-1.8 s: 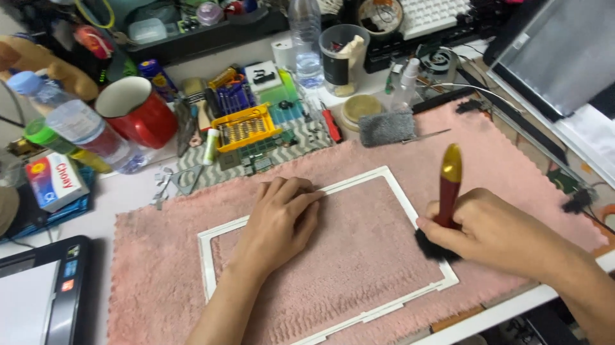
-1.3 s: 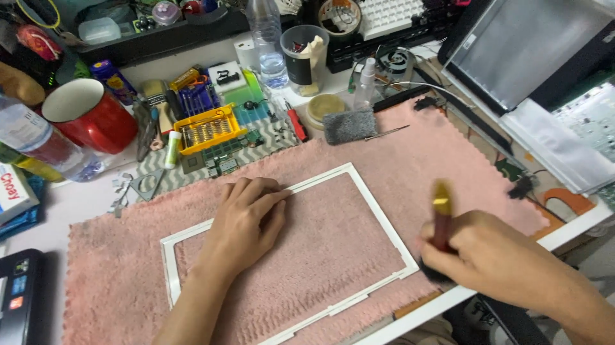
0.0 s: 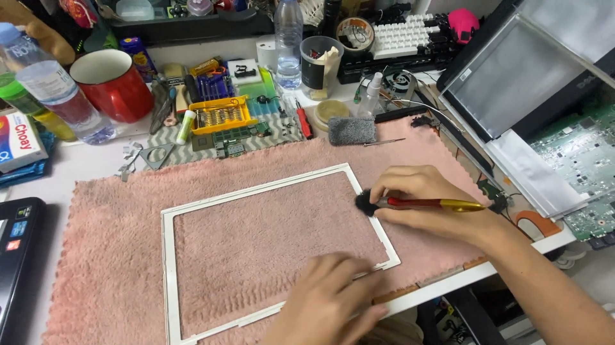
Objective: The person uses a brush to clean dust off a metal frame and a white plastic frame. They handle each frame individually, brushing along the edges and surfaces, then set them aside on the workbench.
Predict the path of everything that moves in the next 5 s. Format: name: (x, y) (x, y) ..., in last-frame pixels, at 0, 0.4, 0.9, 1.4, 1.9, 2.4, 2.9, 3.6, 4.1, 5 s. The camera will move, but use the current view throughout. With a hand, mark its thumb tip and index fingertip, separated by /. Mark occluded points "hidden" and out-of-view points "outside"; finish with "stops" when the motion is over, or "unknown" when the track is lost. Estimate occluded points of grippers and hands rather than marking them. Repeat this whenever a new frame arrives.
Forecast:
red and gold handled brush: (418, 203) (400, 227) (407, 220) (400, 212) (434, 190) (392, 212) (185, 178) (209, 274) (219, 265) (380, 223)
left hand: (386, 307)/(381, 276) (414, 288)/(391, 263) (412, 291)/(390, 266) (414, 297)/(390, 267) (409, 294)/(389, 260) (153, 254)/(159, 240) (118, 272)/(121, 251) outside unknown
right hand: (378, 216)/(373, 208) (385, 212)/(367, 207) (384, 221)/(369, 218) (373, 211)/(369, 207) (377, 202)/(372, 186) (340, 233)/(333, 222) (156, 204)/(175, 214) (172, 311)/(189, 312) (174, 311)/(186, 316) (360, 220)/(355, 225)

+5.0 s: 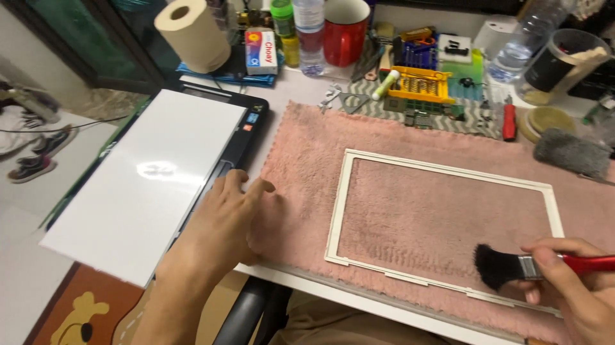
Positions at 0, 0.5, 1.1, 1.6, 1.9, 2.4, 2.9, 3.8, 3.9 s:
red and gold handled brush: (567, 264) (527, 259) outside outside (556, 230) (389, 232) (455, 245) (449, 217) (487, 208)
white plastic frame: (450, 226) (450, 226) (450, 226) (442, 208) (438, 206) stops
left hand: (255, 263)/(272, 192) (298, 231)/(288, 191) (362, 215)/(362, 184) (342, 192)/(348, 173) (347, 192)/(354, 175) (335, 185)/(344, 166) (337, 183)/(345, 166) (395, 221)/(388, 180) (404, 233)/(389, 178)
right hand: (539, 248)/(525, 250) (531, 243)/(517, 248) outside/(597, 240) (600, 220)/(575, 223) (497, 229)/(491, 221) (363, 245)/(373, 244) (398, 251)/(416, 252) (411, 236)/(410, 245) (437, 227)/(432, 238)

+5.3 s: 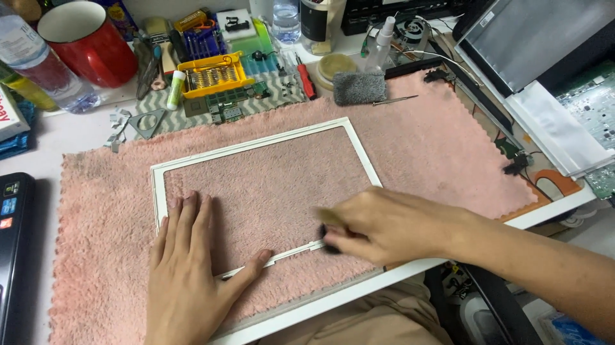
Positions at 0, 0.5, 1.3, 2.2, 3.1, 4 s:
red and gold handled brush: (329, 228) (339, 221) (426, 192) (395, 101) (434, 162) (419, 238)
left hand: (267, 259)/(209, 197) (267, 258)/(209, 195) (368, 237)/(358, 233) (360, 238)/(354, 227) (269, 239)/(269, 234) (327, 254)/(327, 239)
right hand: (330, 243)/(335, 232) (331, 231)/(354, 245) (388, 200)/(388, 201) (355, 102)/(349, 93) (400, 190)/(400, 199) (379, 228)/(400, 216)

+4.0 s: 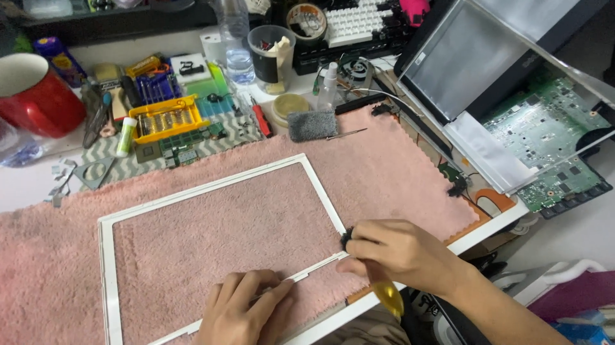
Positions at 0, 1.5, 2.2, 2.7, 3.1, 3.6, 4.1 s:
red and gold handled brush: (375, 273) (368, 190) (423, 169) (422, 168) (422, 167) (421, 166) (429, 159)
white plastic frame: (221, 254) (224, 244) (250, 226) (240, 235) (246, 232) (245, 225) (220, 213)
left hand: (291, 298)/(290, 282) (94, 309)/(92, 277) (79, 301)/(86, 270) (77, 310)/(90, 277) (82, 309)/(92, 278) (95, 306)/(98, 274) (80, 293)/(61, 284)
right hand: (338, 266)/(356, 253) (349, 203)/(344, 209) (386, 189)/(379, 178) unknown

